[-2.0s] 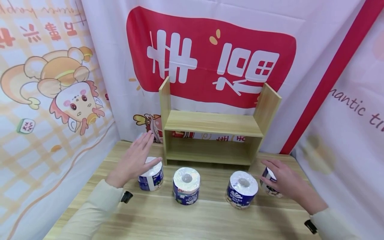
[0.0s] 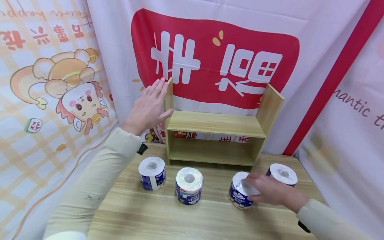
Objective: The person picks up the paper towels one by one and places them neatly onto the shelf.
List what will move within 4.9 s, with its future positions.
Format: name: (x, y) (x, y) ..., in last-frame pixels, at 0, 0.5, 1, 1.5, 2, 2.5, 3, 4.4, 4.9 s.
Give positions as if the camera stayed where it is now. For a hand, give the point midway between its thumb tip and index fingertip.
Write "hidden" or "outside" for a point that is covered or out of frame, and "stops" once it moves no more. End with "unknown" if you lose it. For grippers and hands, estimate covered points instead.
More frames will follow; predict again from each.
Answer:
blue-wrapped paper roll: (242, 190) (242, 190) (242, 190) (243, 190) (243, 190) (242, 190) (242, 191) (245, 191) (245, 183)

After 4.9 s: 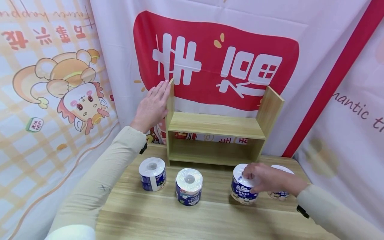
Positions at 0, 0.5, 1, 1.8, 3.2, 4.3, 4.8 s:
blue-wrapped paper roll: (245, 183) (245, 174) (248, 158) (249, 134) (253, 117) (250, 120) (251, 122)
right hand: (244, 185) (243, 176) (246, 159) (248, 135) (251, 115) (248, 118) (248, 117)

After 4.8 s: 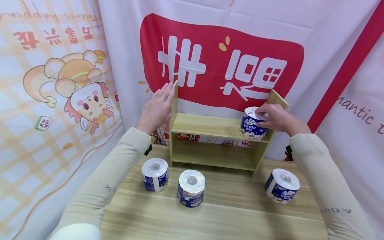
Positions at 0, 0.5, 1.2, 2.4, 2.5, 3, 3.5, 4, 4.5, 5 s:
right hand: (252, 119) (252, 119) (259, 118) (273, 138) (275, 141) (279, 152) (279, 163) (281, 172) (282, 179) (281, 183)

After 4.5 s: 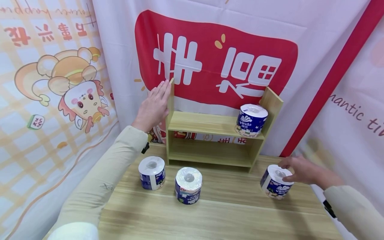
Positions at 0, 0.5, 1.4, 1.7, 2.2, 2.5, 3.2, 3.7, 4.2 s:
right hand: (277, 175) (276, 179) (276, 182) (275, 183) stops

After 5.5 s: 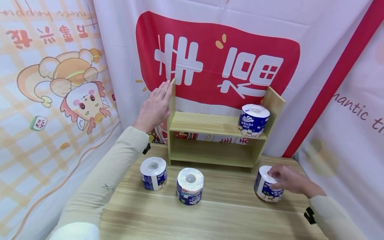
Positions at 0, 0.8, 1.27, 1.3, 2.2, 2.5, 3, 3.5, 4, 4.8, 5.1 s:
blue-wrapped paper roll: (269, 183) (264, 186) (257, 188) (257, 188) (238, 187) (231, 184) (224, 175) (218, 165) (212, 152) (205, 131) (202, 126)
right hand: (266, 182) (261, 185) (254, 187) (253, 187) (234, 186) (228, 182) (221, 175) (215, 165) (209, 152) (202, 130) (198, 126)

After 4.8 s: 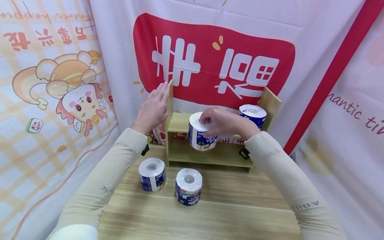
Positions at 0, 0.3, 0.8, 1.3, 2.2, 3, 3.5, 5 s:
blue-wrapped paper roll: (203, 131) (200, 126) (196, 117) (192, 114) (189, 116) stops
right hand: (200, 131) (196, 126) (191, 116) (187, 113) (184, 114) (184, 112) (190, 113) (195, 137)

